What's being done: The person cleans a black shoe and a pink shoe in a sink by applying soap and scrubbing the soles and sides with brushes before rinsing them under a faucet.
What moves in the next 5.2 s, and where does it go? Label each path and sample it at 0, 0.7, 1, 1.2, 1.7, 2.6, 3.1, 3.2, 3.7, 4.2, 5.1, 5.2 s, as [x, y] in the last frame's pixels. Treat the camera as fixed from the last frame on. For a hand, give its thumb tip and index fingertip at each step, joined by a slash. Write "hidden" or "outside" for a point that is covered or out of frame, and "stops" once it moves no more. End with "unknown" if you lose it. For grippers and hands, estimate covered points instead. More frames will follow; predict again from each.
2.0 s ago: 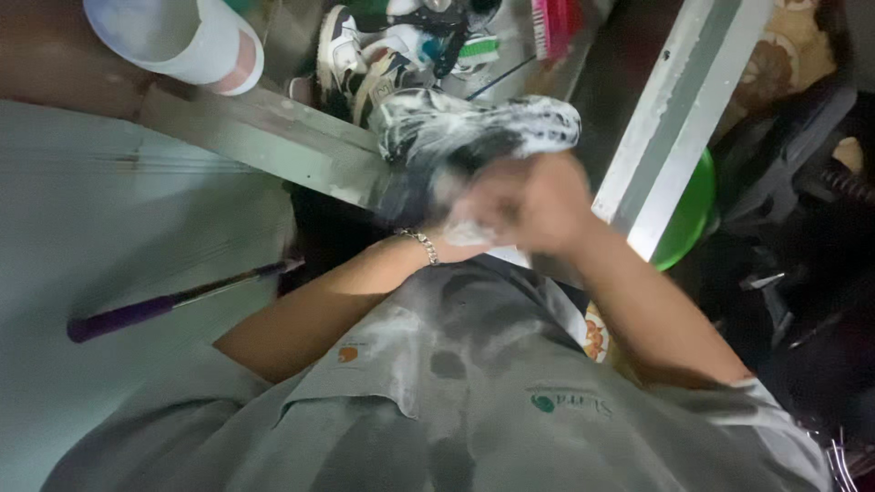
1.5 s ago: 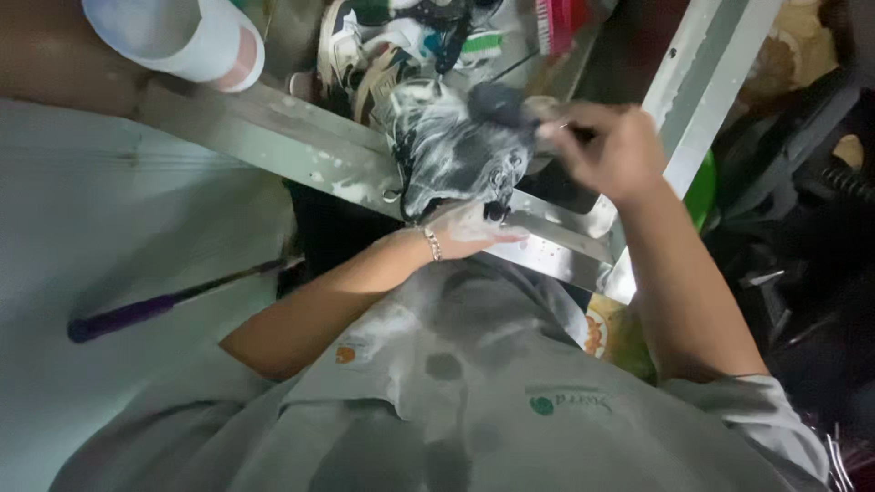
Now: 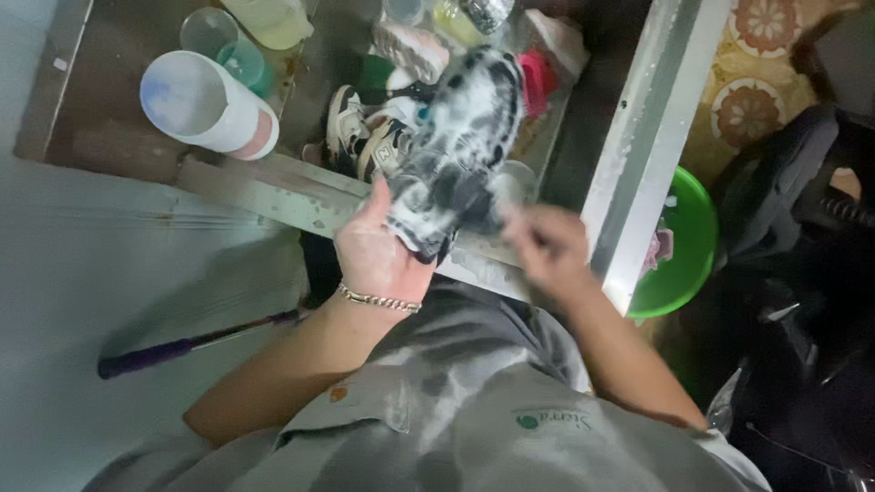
black shoe: [458, 150] [444, 151] [439, 151] [449, 160] [438, 145] [396, 149] [422, 194] [425, 184] [444, 172] [459, 175] [441, 181] [441, 180]
black scrubbing brush: [479, 202] [490, 162] [461, 175] [473, 174] [437, 223] [396, 228] [482, 160] [421, 229] [522, 180] [487, 254] [481, 257] [529, 215]
left hand: [378, 170]/[423, 148] [357, 166]/[418, 154] [348, 155]/[424, 163] [350, 162]/[420, 173] [341, 166]/[409, 146] [288, 137]/[330, 130] [324, 172]/[329, 167] [337, 168]/[337, 163] [373, 171]/[368, 167] [411, 202]/[409, 179] [477, 292]/[445, 274] [473, 290]/[454, 266]
right hand: [501, 223]/[505, 226] [498, 201]/[502, 205] [482, 206]/[488, 208] [492, 205]/[494, 212] [476, 228]/[478, 241] [441, 226]/[447, 236] [490, 186]/[496, 194] [464, 217]/[475, 229] [532, 203]/[537, 207] [511, 264]/[523, 275] [508, 261]/[511, 269] [535, 244]/[533, 251]

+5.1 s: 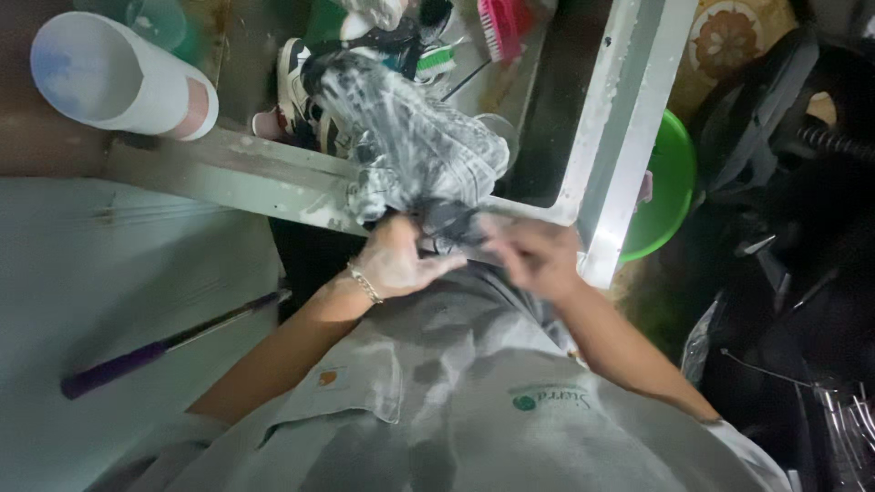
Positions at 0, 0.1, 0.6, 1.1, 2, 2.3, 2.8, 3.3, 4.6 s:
black shoe: [414, 144] [414, 142] [448, 145] [484, 84] [412, 84] [390, 80] [388, 90] [376, 115] [451, 170]
black scrubbing brush: [465, 225] [513, 176] [469, 202] [488, 166] [448, 143] [442, 141] [424, 194] [523, 85] [501, 82]
left hand: [464, 262]/[428, 245] [459, 259]/[437, 234] [454, 214]/[446, 178] [380, 155]/[432, 109] [294, 97]/[350, 55] [254, 99]/[303, 52] [257, 115]/[312, 76] [352, 169]/[291, 121] [473, 184]/[461, 130]
right hand: [495, 228]/[499, 236] [522, 206]/[520, 214] [502, 208]/[503, 211] [534, 177]/[534, 194] [486, 153]/[480, 161] [468, 175]/[467, 165] [450, 196]/[451, 189] [534, 132]/[533, 137] [471, 156]/[478, 138]

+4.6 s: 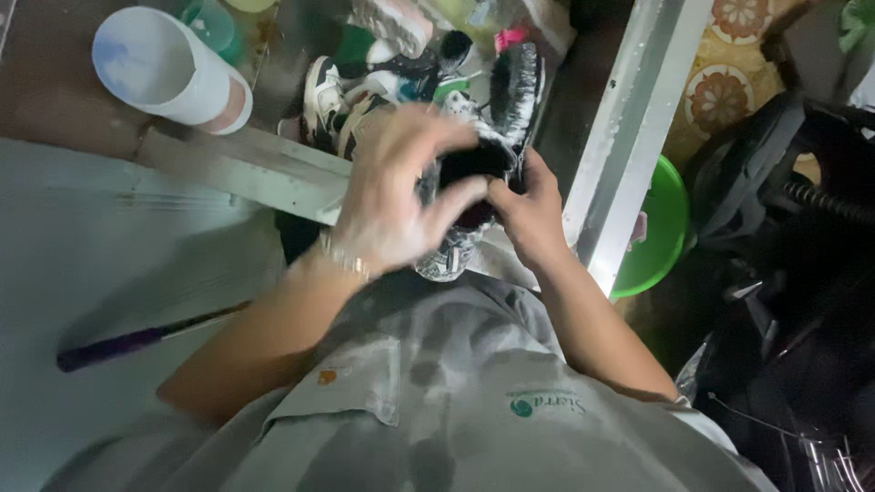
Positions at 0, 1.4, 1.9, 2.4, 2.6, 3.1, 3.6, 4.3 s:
black shoe: [462, 184] [461, 223] [465, 226] [464, 230] [462, 234] [464, 234] [461, 236] [475, 202]
black scrubbing brush: [514, 109] [484, 169] [521, 140] [488, 188] [497, 166] [484, 161] [472, 186] [547, 146]
left hand: [485, 193]/[478, 144] [461, 131]/[471, 136] [468, 121]/[474, 132] [471, 126]/[470, 141] [468, 116]/[433, 165] [463, 128]/[444, 178] [453, 158]/[467, 138] [457, 91]/[454, 154]
right hand: [482, 173]/[489, 158] [518, 181]/[525, 171] [538, 163]/[537, 143] [513, 190]/[515, 175] [534, 180]/[525, 158] [507, 153]/[514, 147] [502, 176]/[504, 190] [524, 203]/[542, 184]

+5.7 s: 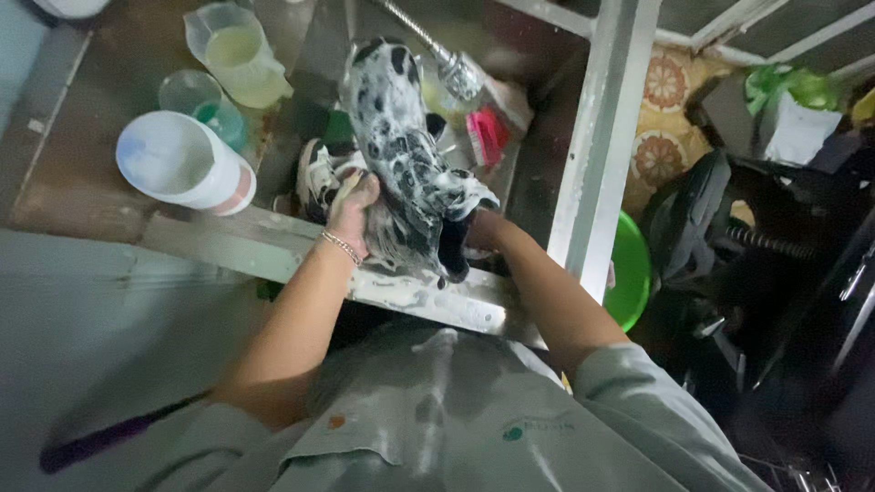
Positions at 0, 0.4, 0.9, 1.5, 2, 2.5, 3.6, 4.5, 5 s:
black shoe: [407, 157] [405, 151] [433, 167] [443, 175] [451, 177] [453, 179] [461, 176] [449, 179] [453, 184]
black scrubbing brush: hidden [534, 210] [493, 194] [500, 224] [517, 220] [530, 220] [480, 269] [503, 227] [471, 264]
left hand: [383, 175]/[383, 170] [383, 159]/[380, 170] [422, 168]/[410, 166] [441, 169]/[430, 170] [447, 185]/[433, 177] [448, 186]/[436, 177] [451, 186]/[433, 178] [437, 181]/[430, 177] [449, 181]/[433, 177]
right hand: [456, 231]/[455, 208] [557, 247]/[556, 228] [500, 214]/[500, 218] [512, 231]/[516, 240] [521, 237]/[521, 235] [530, 241]/[529, 236] [486, 244]/[479, 247] [510, 259]/[509, 243] [486, 259]/[492, 266]

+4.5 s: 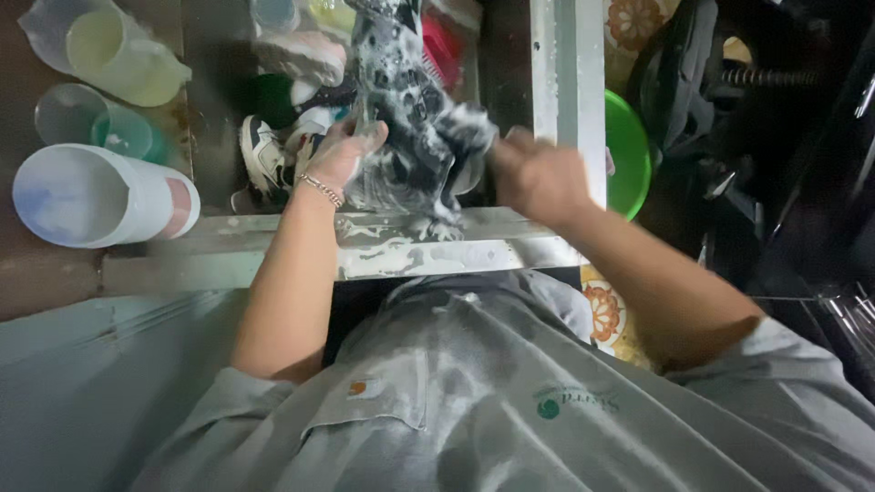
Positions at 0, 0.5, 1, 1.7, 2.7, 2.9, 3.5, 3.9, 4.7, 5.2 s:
black shoe: [407, 116] [414, 121] [415, 128] [421, 131] [428, 130] [425, 130] [420, 114] [424, 111] [398, 97] [391, 113]
black scrubbing brush: [481, 153] [457, 206] [483, 145] [479, 154] [465, 213] [482, 171] [466, 164] [468, 160] [533, 160] [473, 163]
left hand: [394, 123]/[386, 120] [409, 119]/[391, 119] [400, 124]/[389, 126] [405, 133]/[385, 122] [400, 133]/[397, 112] [404, 132]/[386, 112] [408, 107]/[398, 109] [412, 114]/[411, 109] [318, 107]/[341, 73] [364, 121]/[379, 108]
right hand: [499, 187]/[492, 169] [472, 196]/[481, 201] [503, 158]/[503, 164] [497, 178]/[500, 182] [470, 201]/[471, 206] [476, 185]/[480, 196] [462, 177]/[463, 203] [471, 175]/[459, 169] [571, 186]/[557, 183] [491, 178]/[491, 188]

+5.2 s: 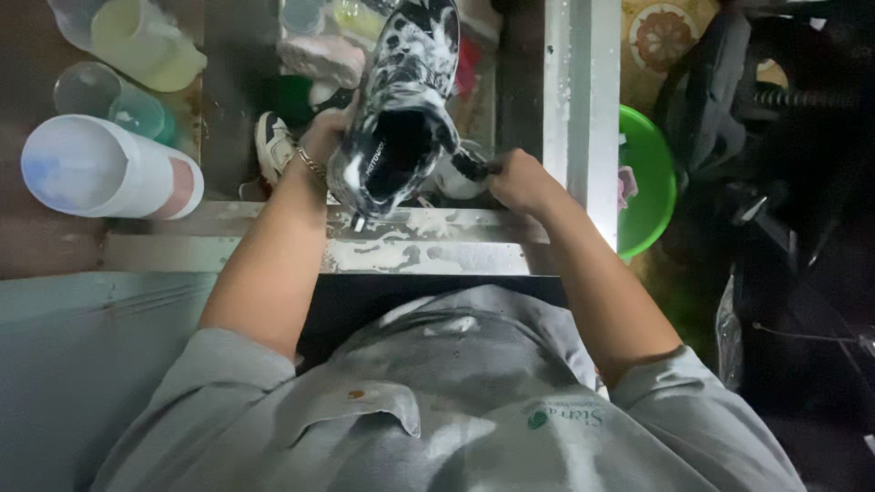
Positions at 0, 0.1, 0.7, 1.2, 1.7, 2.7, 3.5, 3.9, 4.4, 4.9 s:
black shoe: [396, 112] [391, 106] [445, 104] [438, 82] [446, 89] [459, 93] [390, 113] [386, 112] [398, 102] [383, 72]
left hand: [369, 119]/[385, 106] [374, 132]/[389, 119] [357, 94]/[354, 90] outside outside/[408, 2] outside [341, 157]/[332, 134] [315, 187]/[304, 175] [312, 186]/[309, 182] [311, 181]/[307, 184]
right hand: [494, 181]/[493, 192] [478, 173]/[480, 180] [480, 54]/[464, 50] [457, 62]/[481, 30] [437, 57]/[489, 18] [448, 44]/[501, 15] [389, 92]/[421, 25] [390, 93]/[424, 24] [408, 70]/[428, 24] [402, 35]/[421, 5]

